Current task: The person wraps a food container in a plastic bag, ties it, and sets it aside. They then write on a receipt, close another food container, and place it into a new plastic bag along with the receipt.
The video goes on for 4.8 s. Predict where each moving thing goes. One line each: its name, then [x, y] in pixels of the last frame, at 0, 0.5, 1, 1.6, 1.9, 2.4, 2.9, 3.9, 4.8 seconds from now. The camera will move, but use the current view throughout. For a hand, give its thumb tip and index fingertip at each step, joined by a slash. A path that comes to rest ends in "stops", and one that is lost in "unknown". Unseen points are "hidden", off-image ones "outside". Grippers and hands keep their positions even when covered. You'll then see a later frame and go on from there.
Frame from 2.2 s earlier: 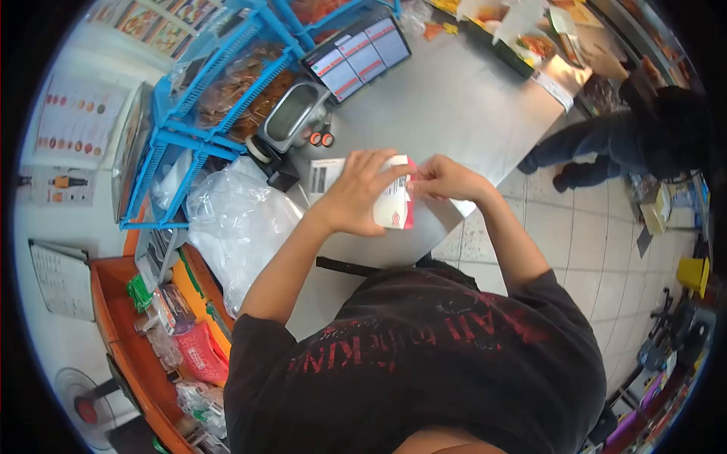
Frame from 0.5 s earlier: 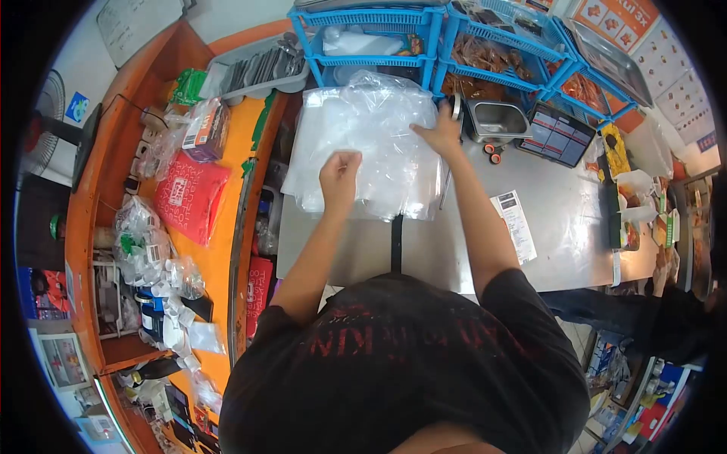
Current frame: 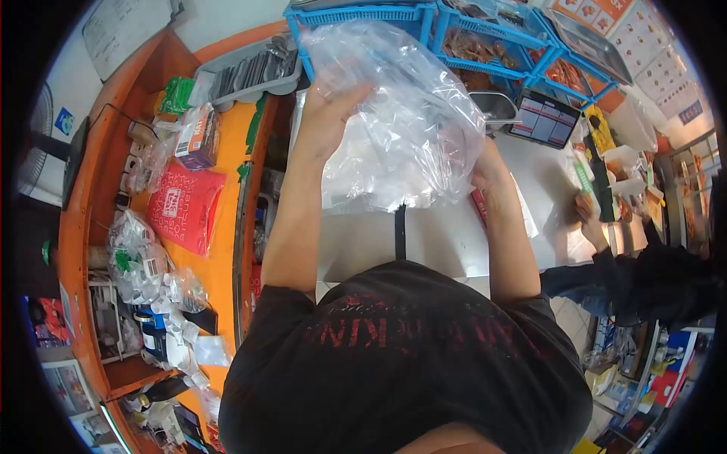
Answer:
white and red food box: [517, 207] [517, 207] [517, 207] [517, 207] [517, 207] [517, 207] [517, 207] [502, 209] [505, 172]
clear plastic bag: [398, 113] [408, 119] [407, 159] [432, 218] [423, 217] [401, 227] [424, 230] [414, 226] [427, 225]
left hand: [362, 86]/[352, 55] [366, 102]/[363, 66] [373, 111]/[383, 119] [411, 217]/[410, 213] [403, 237]/[395, 232] [367, 256]/[372, 218] [396, 249]/[395, 226] [353, 48]/[353, 46] [404, 251]/[402, 245]
right hand: [459, 114]/[437, 118] [475, 110]/[475, 107] [461, 151]/[487, 99] [426, 214]/[420, 204] [404, 240]/[399, 233] [421, 242]/[418, 227] [514, 173]/[522, 164] [508, 189]/[519, 178] [506, 187]/[527, 125]

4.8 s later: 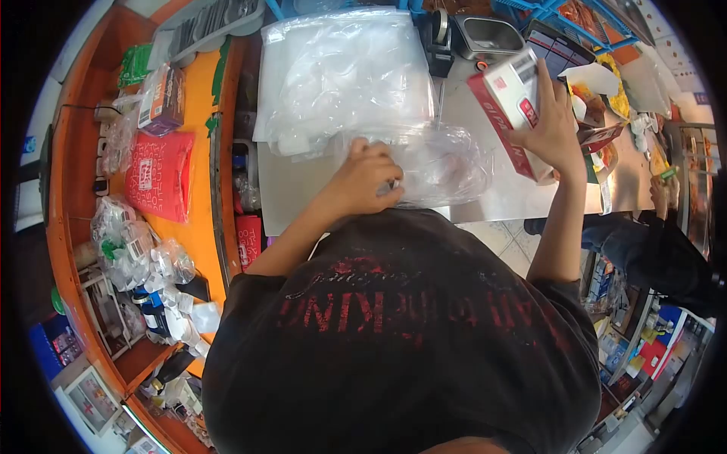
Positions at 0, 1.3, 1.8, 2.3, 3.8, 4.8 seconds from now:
white and red food box: [517, 113] [405, 193] [397, 184] [430, 187] [425, 201] [499, 127]
clear plastic bag: [420, 165] [432, 172] [393, 179] [407, 165] [398, 160] [436, 147]
left hand: [394, 199]/[391, 192] [300, 141]/[312, 141] [361, 190]/[355, 167] [351, 204]/[357, 160] [401, 224]/[398, 220] [477, 108]/[468, 97]
right hand: [516, 131]/[545, 61] [555, 185]/[554, 138] [488, 219]/[475, 191] [491, 209]/[490, 175] [332, 97]/[341, 107] [449, 152]/[451, 118]

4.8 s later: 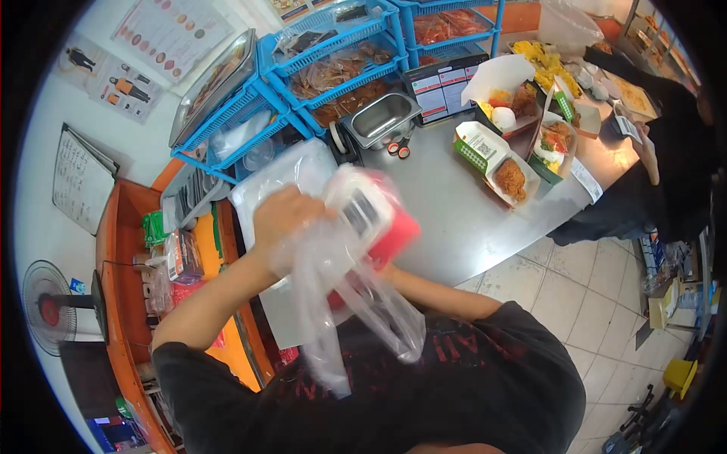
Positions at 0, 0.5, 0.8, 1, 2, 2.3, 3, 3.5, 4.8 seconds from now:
white and red food box: [369, 221] [352, 268] [365, 271] [363, 269] [350, 266] [356, 268] [361, 272] [367, 269] [366, 269]
clear plastic bag: [346, 255] [351, 287] [363, 289] [363, 286] [359, 290] [380, 279] [346, 267] stops
left hand: [329, 224]/[313, 223] [356, 276]/[351, 277] [369, 284]/[365, 283] [368, 281]/[364, 279] [347, 285]/[346, 277] [353, 276]/[355, 271] [355, 277]/[358, 273] stops
right hand: [340, 262]/[331, 235] [384, 127]/[385, 126] [384, 129]/[386, 127] [387, 129]/[389, 128] [367, 275]/[362, 271] [368, 276]/[366, 269] [364, 298]/[356, 290] [367, 283]/[368, 280] [370, 287]/[370, 285]

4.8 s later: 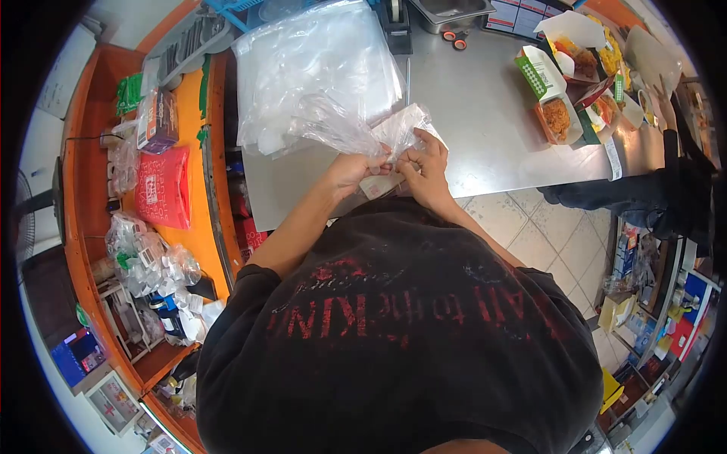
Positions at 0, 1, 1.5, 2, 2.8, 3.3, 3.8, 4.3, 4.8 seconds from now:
white and red food box: [400, 145] [390, 143] [387, 137] [387, 137] [373, 158] [148, 243] [119, 269] [122, 247] [175, 133]
clear plastic bag: [369, 136] [375, 156] [400, 156] [397, 158] [361, 147] [175, 184] [126, 219] [130, 201] [185, 116]
left hand: [385, 155]/[388, 149] [380, 165]/[386, 164] [391, 171]/[387, 158] [389, 172]/[390, 160] [224, 146]/[247, 129] [183, 229]/[169, 212] [141, 263]/[138, 247] [143, 246]/[141, 235] [192, 134]/[196, 137]
right hand: [401, 167]/[399, 165] [400, 159]/[399, 152] [401, 149]/[400, 142] [396, 154]/[402, 146] [373, 157]/[370, 145] [175, 200]/[170, 198] [126, 219]/[124, 220] [141, 204]/[136, 202] [167, 141]/[160, 122]

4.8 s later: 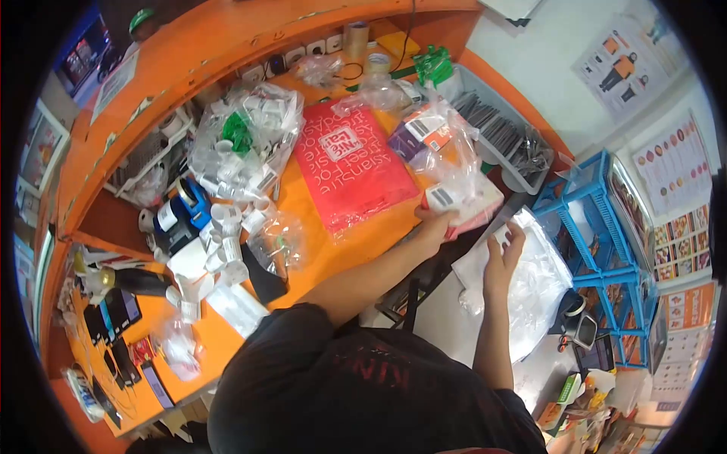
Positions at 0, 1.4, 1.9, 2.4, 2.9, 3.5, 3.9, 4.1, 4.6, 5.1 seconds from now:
white and red food box: [463, 204] [462, 158] [461, 164] [364, 65] [105, 94] [129, 50] hidden hidden hidden hidden
clear plastic bag: [460, 187] [457, 142] [473, 170] [430, 50] [106, 90] [129, 42] hidden hidden hidden hidden
green and white fried chicken box: [559, 403] [559, 403] [559, 403] [559, 403] [559, 403] [559, 403] [558, 402] [554, 398] [557, 387] [557, 387]
left hand: [455, 215]/[437, 205] [431, 159]/[417, 148] [460, 193]/[475, 165] [423, 88]/[409, 24] [146, 39]/[137, 48] [159, 37]/[137, 29] [404, 255]/[404, 250] [522, 365]/[528, 362] [527, 388]/[537, 381] [526, 387]/[536, 380]
right hand: [492, 239]/[508, 223] [468, 330]/[469, 329] [441, 325]/[443, 322] [419, 308]/[422, 304] [414, 309]/[418, 305] [543, 306]/[548, 305] [548, 426]/[540, 433] [544, 422]/[548, 420] [536, 430]/[535, 430] [539, 447]/[539, 447]

